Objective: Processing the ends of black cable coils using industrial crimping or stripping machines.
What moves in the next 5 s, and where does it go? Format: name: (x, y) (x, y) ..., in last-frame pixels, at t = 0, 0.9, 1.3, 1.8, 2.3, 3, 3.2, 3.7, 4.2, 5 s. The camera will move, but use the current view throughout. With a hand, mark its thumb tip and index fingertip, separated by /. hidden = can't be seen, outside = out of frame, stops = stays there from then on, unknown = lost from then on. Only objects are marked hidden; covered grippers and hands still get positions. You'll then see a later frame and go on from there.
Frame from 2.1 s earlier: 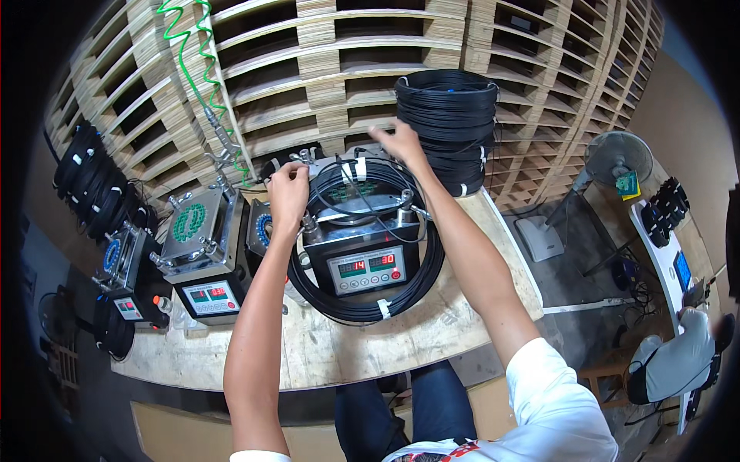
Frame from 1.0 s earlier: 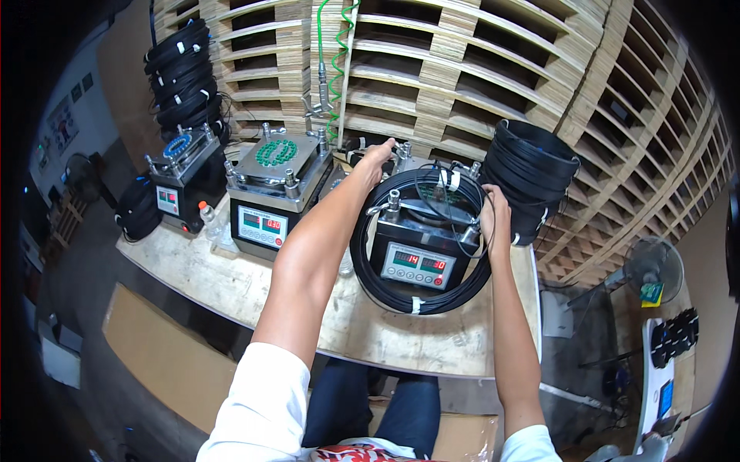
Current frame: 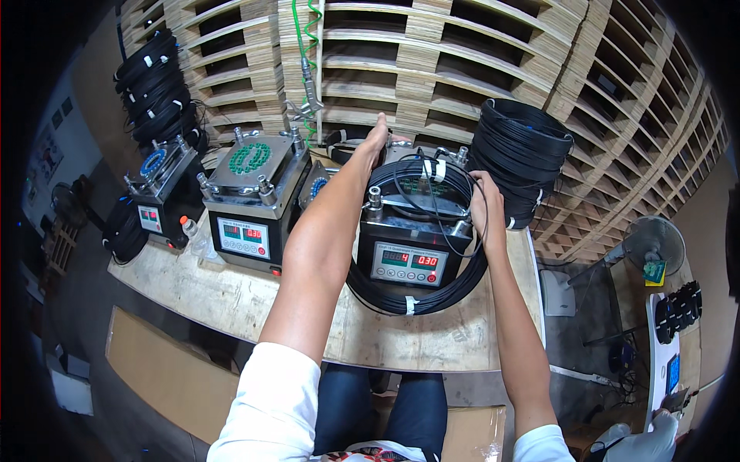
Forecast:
left hand: (385, 113)/(408, 140) (361, 209)/(358, 200) (360, 206)/(348, 209) (389, 209)/(383, 224) (394, 205)/(369, 164) (395, 208)/(366, 167) (398, 209)/(369, 167) (395, 211)/(365, 170) (395, 211)/(365, 169) (374, 163)/(377, 152)
right hand: (478, 182)/(475, 175) (481, 188)/(478, 180) (485, 187)/(482, 182) (481, 192)/(481, 184) (471, 224)/(479, 231) (453, 238)/(456, 237) (448, 233)/(458, 228) (440, 141)/(441, 135) (433, 158)/(426, 155) (459, 173)/(466, 172)

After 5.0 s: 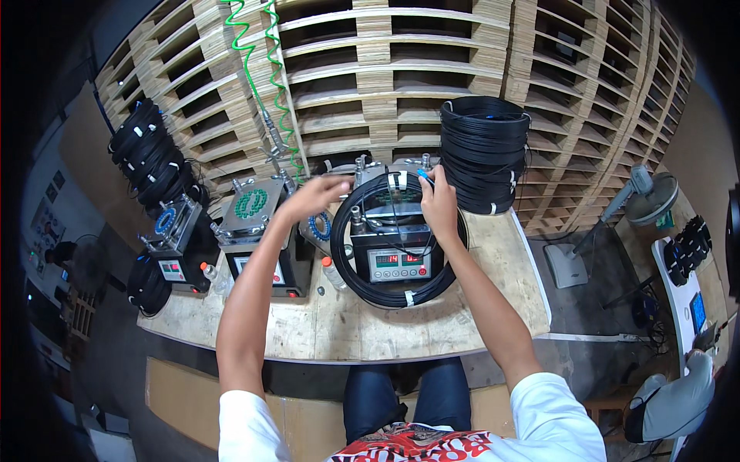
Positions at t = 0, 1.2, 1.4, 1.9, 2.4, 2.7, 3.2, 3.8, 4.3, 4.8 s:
left hand: (351, 187)/(353, 177) (380, 170)/(387, 168) (383, 171)/(385, 172) (381, 165)/(376, 161) (343, 199)/(340, 202) (362, 241)/(365, 236) (329, 238)/(333, 226) (325, 249)/(325, 230) (334, 249)/(328, 227) (348, 256)/(328, 231)
right hand: (423, 179)/(429, 176) (422, 177)/(429, 178) (421, 177)/(429, 178) (418, 178)/(427, 178) (435, 192)/(442, 193) (430, 241)/(431, 239) (476, 229)/(468, 214) (474, 236)/(471, 229) (465, 235)/(468, 217) (449, 242)/(461, 218)

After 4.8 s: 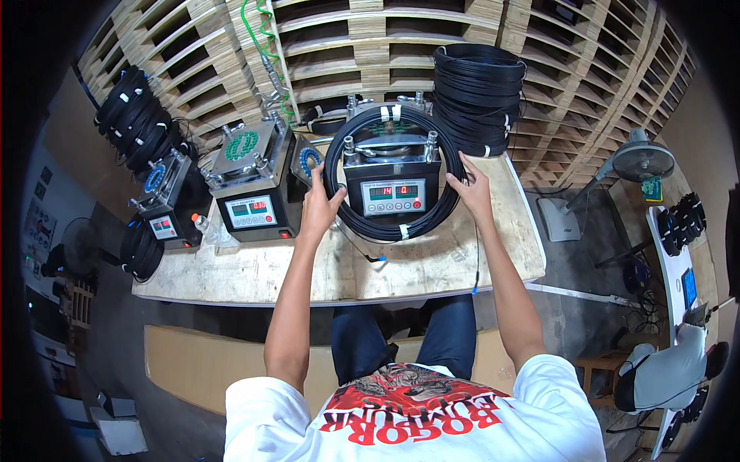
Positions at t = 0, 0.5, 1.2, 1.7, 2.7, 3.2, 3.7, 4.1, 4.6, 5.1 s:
black cable coil with blue connectors: (394, 173) (396, 170) (396, 240) (395, 294) (396, 288) stops
square metal fixture plate with green slots: (388, 126) (388, 126) (388, 126) (388, 126) (388, 126) (386, 101) (357, 93) (353, 83) (351, 81) (342, 82)
left hand: (344, 189)/(323, 164) (341, 185)/(325, 162) (335, 262)/(317, 229) (346, 303)/(333, 276) (339, 141)/(337, 140) (371, 128)/(361, 116) (349, 122)/(345, 124) (349, 121)/(345, 123) (333, 130)/(343, 121) (266, 70)/(262, 61)
right hand: (446, 177)/(458, 154) (450, 169)/(460, 141) (462, 238)/(471, 205) (446, 284)/(450, 259) (438, 128)/(437, 131) (417, 87)/(420, 98) (366, 72)/(392, 67) (409, 98)/(414, 88) (423, 107)/(420, 103) (420, 106)/(415, 101)

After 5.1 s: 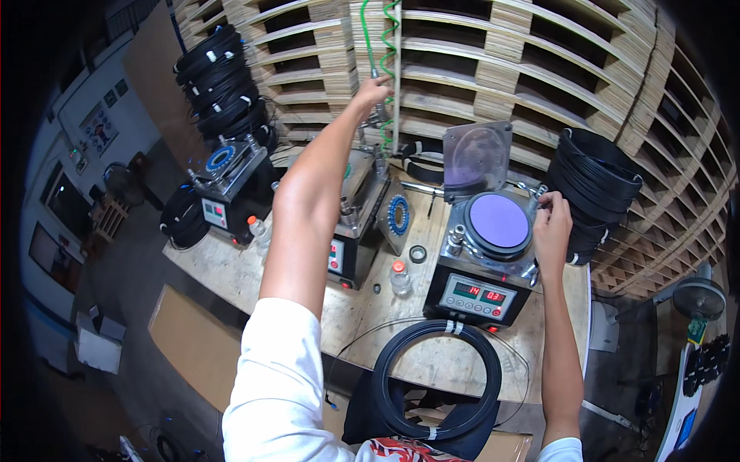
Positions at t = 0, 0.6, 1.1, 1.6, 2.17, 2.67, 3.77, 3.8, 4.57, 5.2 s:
metal air gun on green hose: (379, 110) (450, 141) (578, 267) (548, 244) (559, 233) (532, 237) (595, 235) (597, 237) (591, 247) (567, 228)
purple polishing disc: (498, 221) (498, 221) (498, 221) (498, 221) (498, 221) (498, 221) (512, 228) (513, 228) (521, 205) (506, 182)
left hand: (386, 89)/(383, 77) (432, 72)/(449, 81) (547, 179)/(565, 187) (457, 177)/(460, 165) (460, 185)/(456, 166) (454, 192)/(438, 168) (497, 223)/(504, 206) (498, 226)/(507, 209) (491, 227)/(511, 220) (489, 223)/(503, 174)
right hand: (545, 210)/(542, 202) (536, 194)/(534, 185) (528, 216)/(517, 200) (519, 220)/(515, 208) (536, 213)/(536, 206) (506, 216)/(504, 207) (573, 211)/(570, 202) (572, 213)/(570, 204) (556, 221)/(555, 210) (530, 205)/(533, 200)

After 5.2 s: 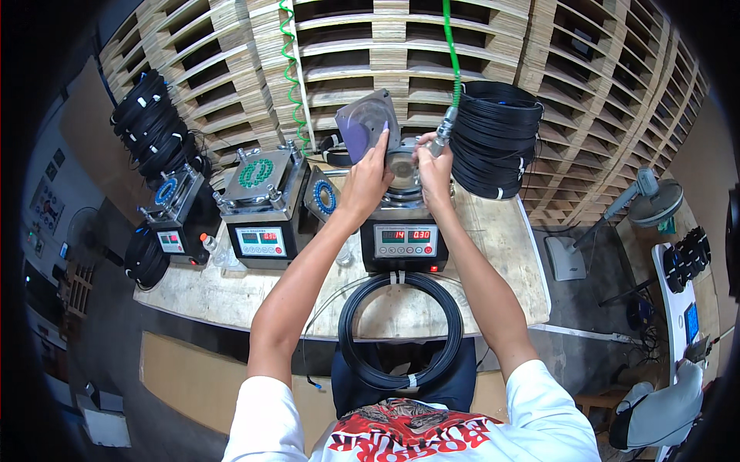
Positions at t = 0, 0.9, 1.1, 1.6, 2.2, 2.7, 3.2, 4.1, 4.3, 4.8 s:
metal air gun on green hose: (437, 144) (479, 141) (480, 138) (478, 137) (422, 146) (294, 96) (285, 112) stops
purple polishing disc: (385, 133) (406, 168) (405, 168) (407, 169) (398, 171) stops
clear bottle with orange cap: (345, 254) (345, 254) (345, 254) (345, 254) (345, 254) (345, 254) (345, 254) (345, 254) (331, 247) (348, 143)
left hand: (387, 173)/(384, 129) (396, 186)/(414, 178) (401, 185)/(411, 178) (403, 179)/(405, 178) (414, 113)/(416, 105) (296, 51)/(292, 48) (279, 81)/(279, 75) (342, 252)/(337, 229) (346, 245)/(338, 233) (361, 142)/(346, 125)
right hand: (419, 148)/(419, 143) (462, 140)/(463, 133) (463, 137)/(463, 128) (460, 138)/(460, 129) (409, 161)/(397, 145) (437, 159)/(436, 140) (443, 162)/(437, 144) (438, 156)/(428, 143) (439, 158)/(430, 144) (415, 171)/(412, 151)

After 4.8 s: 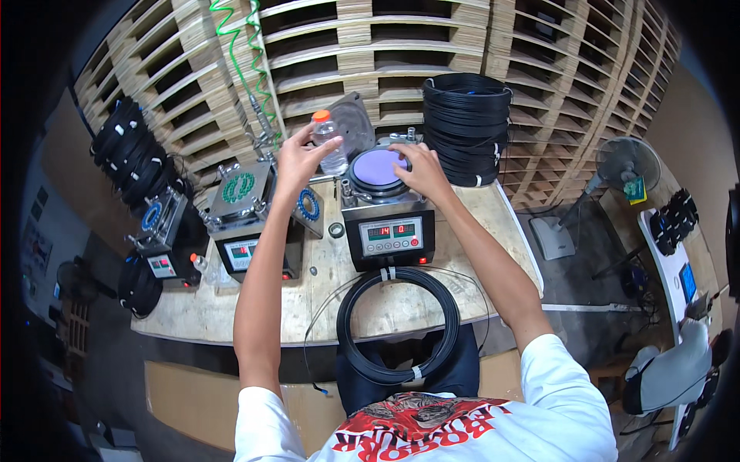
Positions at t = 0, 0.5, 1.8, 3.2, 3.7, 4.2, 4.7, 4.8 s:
clear bottle with orange cap: (330, 143) (408, 138) (403, 144) (419, 138) (385, 137) (309, 206) (325, 249) (327, 248)
left hand: (341, 143)/(325, 128) (355, 126)/(350, 125) (343, 164)/(334, 148) (339, 162)/(329, 145) (383, 132)/(380, 126) (321, 200)/(301, 191) (335, 247)/(316, 235) (336, 247)/(316, 235)
right hand: (396, 166)/(392, 148) (410, 152)/(414, 126) (414, 134)/(408, 135) (426, 152)/(421, 127) (391, 144)/(390, 125) (415, 145)/(418, 135) (421, 147)/(422, 135) (421, 147)/(422, 135)

